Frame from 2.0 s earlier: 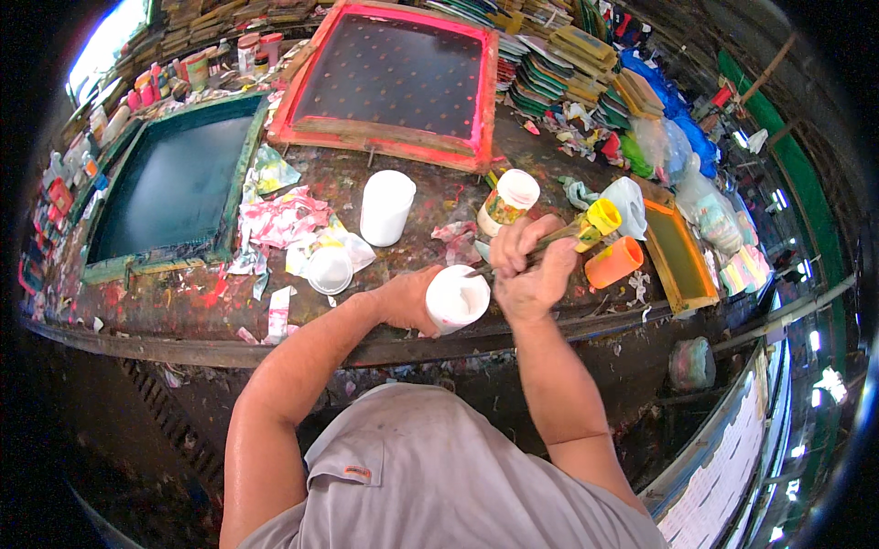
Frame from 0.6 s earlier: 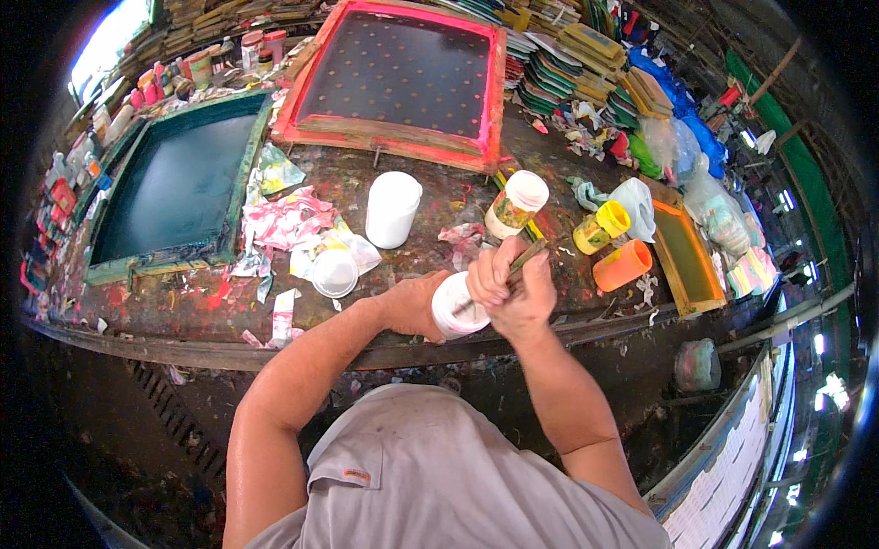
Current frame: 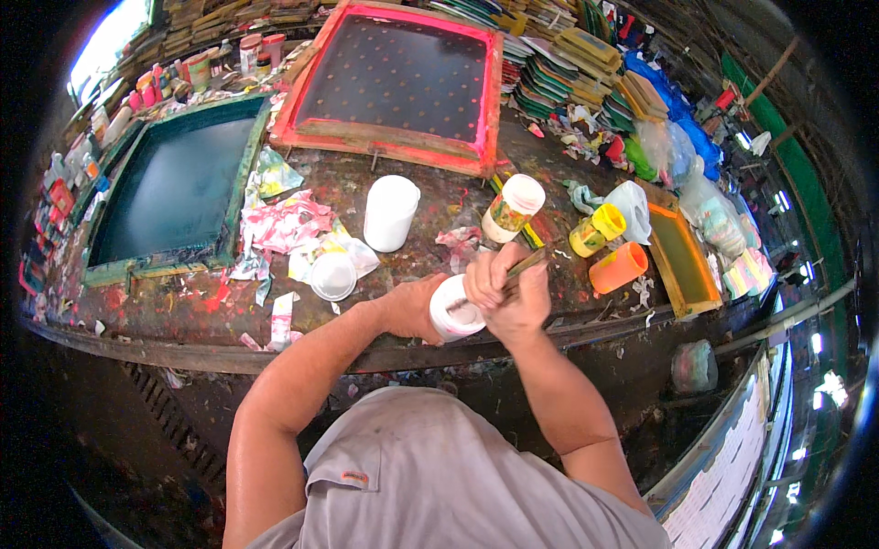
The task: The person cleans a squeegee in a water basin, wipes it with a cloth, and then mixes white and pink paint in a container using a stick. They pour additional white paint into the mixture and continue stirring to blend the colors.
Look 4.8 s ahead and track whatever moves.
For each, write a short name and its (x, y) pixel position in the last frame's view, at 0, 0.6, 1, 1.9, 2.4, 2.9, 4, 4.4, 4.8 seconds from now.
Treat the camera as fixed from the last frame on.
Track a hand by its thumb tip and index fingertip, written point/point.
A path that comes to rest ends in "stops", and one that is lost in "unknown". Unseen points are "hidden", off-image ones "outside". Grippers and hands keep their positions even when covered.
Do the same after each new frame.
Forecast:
long paint-stained stirring stick: (500, 279) (509, 273) (501, 282) (538, 283) (549, 257) (520, 287) (535, 259) (537, 257) (516, 275)
right hand: (558, 255)/(509, 275) (562, 264)/(509, 278) (556, 258)/(507, 284) (587, 269)/(540, 280) (596, 251)/(534, 271) (559, 270)/(513, 297) (582, 234)/(530, 270) (579, 241)/(524, 268) (577, 250)/(520, 274)

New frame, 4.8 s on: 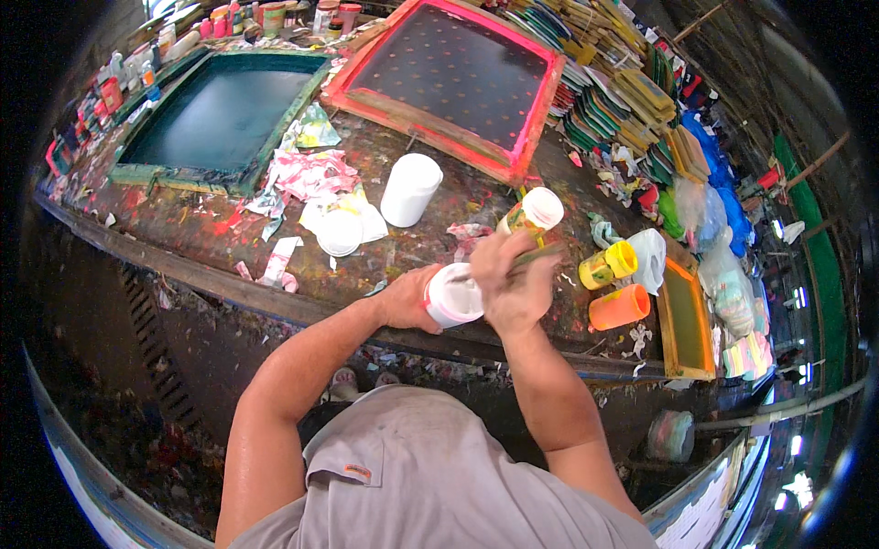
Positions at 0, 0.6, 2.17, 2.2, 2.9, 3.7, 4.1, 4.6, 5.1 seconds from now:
long paint-stained stirring stick: (508, 265) (518, 250) (530, 266) (516, 270) (502, 267) (533, 261) (535, 259) (514, 275) (529, 261)

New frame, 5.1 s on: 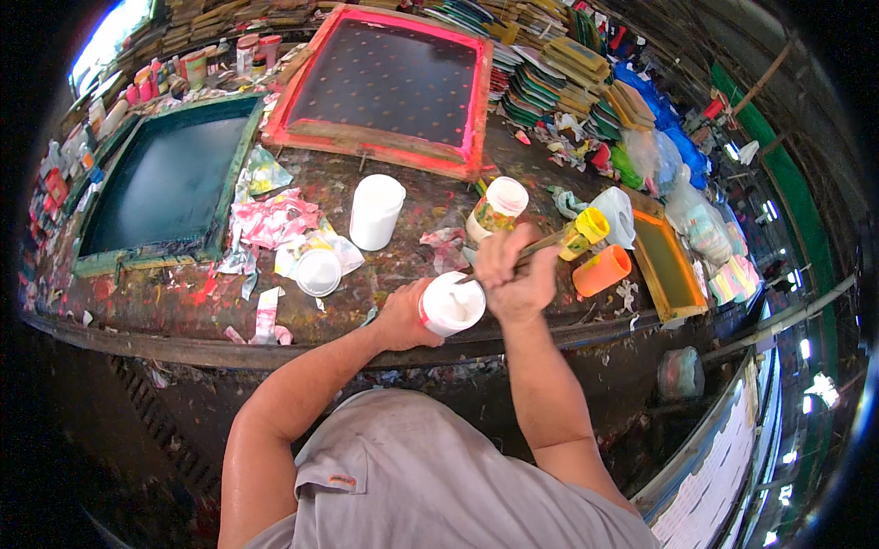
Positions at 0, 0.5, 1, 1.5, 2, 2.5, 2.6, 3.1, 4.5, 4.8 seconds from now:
plastic jar of pale pink paint: (450, 305) (443, 303) (468, 284) (447, 278) (433, 296) (440, 309) (440, 309) (447, 309) stops
long paint-stained stirring stick: (515, 258) (512, 284) (560, 259) (571, 253) (579, 251) (533, 272) (531, 274) (546, 281) (516, 260) (517, 248)
left hand: (438, 339)/(441, 282) (438, 327)/(436, 274) (476, 307)/(459, 251) (458, 290)/(427, 244) (443, 324)/(420, 272) (437, 343)/(436, 283) stops
right hand: (559, 247)/(504, 273) (548, 266)/(508, 302) (570, 261)/(547, 282) (566, 252)/(547, 264) (607, 242)/(567, 251) (556, 256)/(521, 276) (572, 254)/(534, 275) (598, 266)/(553, 273) (560, 254)/(506, 272) (550, 240)/(507, 273)

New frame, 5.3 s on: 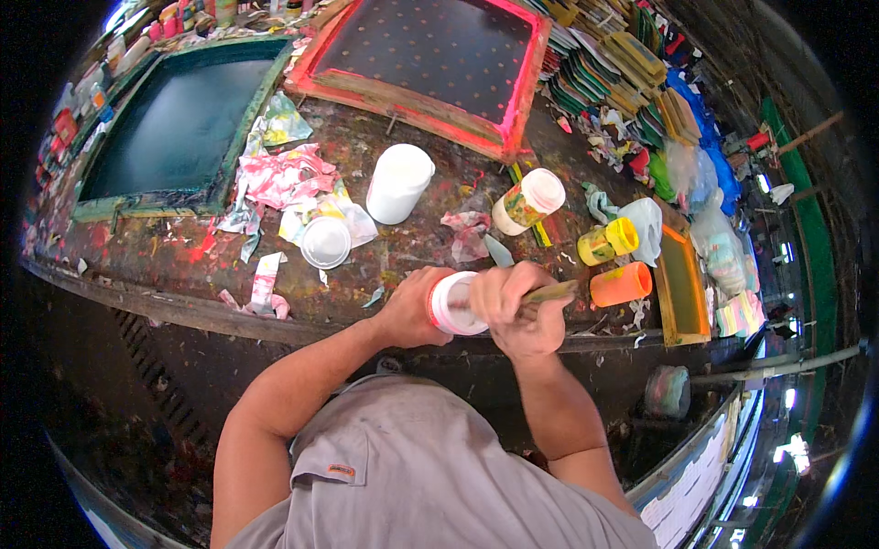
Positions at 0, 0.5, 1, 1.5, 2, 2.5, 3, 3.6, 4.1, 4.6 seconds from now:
plastic jar of pale pink paint: (455, 303) (464, 301) (454, 301) (464, 301) (455, 301) (462, 300) (456, 302) (452, 304) (460, 288) (457, 283)
long paint-stained stirring stick: (518, 298) (558, 275) (501, 302) (550, 277) (511, 303) (548, 279) (515, 300) (504, 300) (542, 310) (571, 287)
left hand: (446, 334)/(457, 277) (447, 332)/(457, 274) (446, 333)/(456, 274) (446, 329)/(457, 274) (446, 332)/(456, 275) (444, 329)/(455, 274) (445, 330)/(456, 275) (445, 330)/(457, 274) (467, 305)/(455, 245) (457, 304)/(451, 252)
right hand: (590, 292)/(524, 303) (624, 271)/(552, 286) (576, 291)/(510, 307) (613, 280)/(543, 289) (581, 287)/(519, 311) (604, 274)/(539, 289) (571, 285)/(518, 310) (563, 290)/(501, 310) (531, 311)/(517, 307) (679, 289)/(639, 290)

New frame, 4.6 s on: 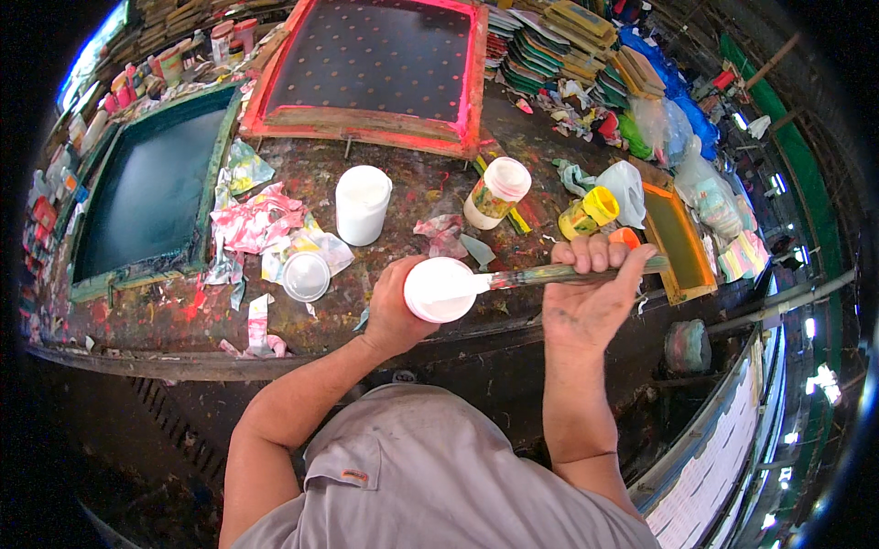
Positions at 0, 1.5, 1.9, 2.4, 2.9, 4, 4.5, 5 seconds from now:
plastic jar of pale pink paint: (439, 290) (432, 308) (432, 308) (438, 309) (442, 308) (433, 310) (440, 307) (426, 310)
long paint-stained stirring stick: (545, 274) (531, 290) (545, 297) (500, 306) (511, 272) (469, 297) (505, 280) (469, 310)
left hand: (444, 310)/(427, 261) (427, 339)/(423, 283) (427, 340)/(425, 282) (437, 344)/(437, 280) stops
right hand: (659, 254)/(616, 264) (592, 267)/(549, 286) (605, 283)/(563, 297) (568, 287)/(501, 308) (562, 260)/(502, 280) (530, 280)/(468, 304) (509, 276)/(490, 301) (512, 291)/(463, 312)

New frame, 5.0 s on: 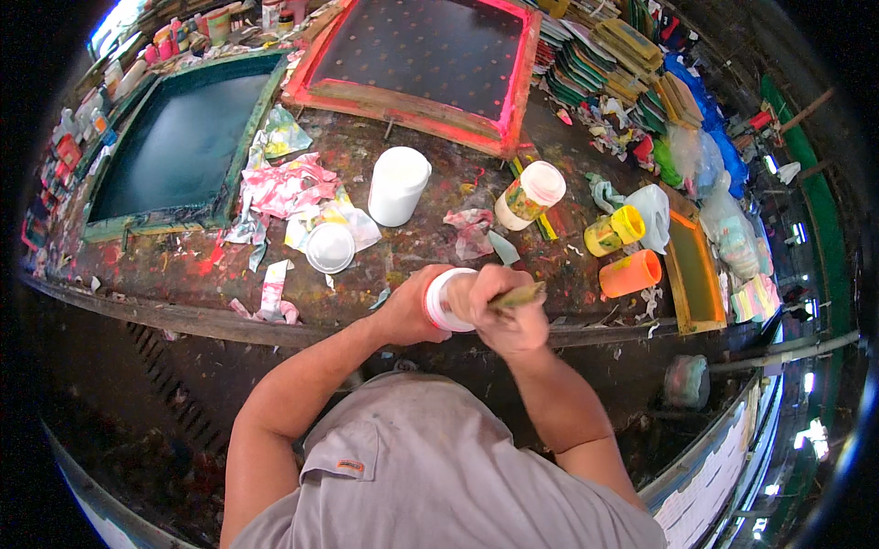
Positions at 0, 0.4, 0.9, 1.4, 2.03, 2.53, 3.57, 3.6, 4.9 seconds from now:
long paint-stained stirring stick: (497, 301) (519, 295) (540, 280) (580, 304) (578, 293) (584, 288) (572, 336) (576, 338) (566, 294)
left hand: (447, 334)/(456, 274) (448, 334)/(456, 273) (448, 336)/(454, 272) (453, 352)/(457, 273) (451, 351)/(457, 289) (400, 333)/(444, 309) (459, 335)/(432, 253) stops
right hand: (544, 287)/(489, 302) (564, 282)/(497, 302) (594, 253)/(554, 266) (700, 300)/(665, 299) (693, 288)/(661, 285) (686, 282)/(652, 282) (627, 346)/(566, 353) (643, 352)/(573, 358) (663, 277)/(654, 266)

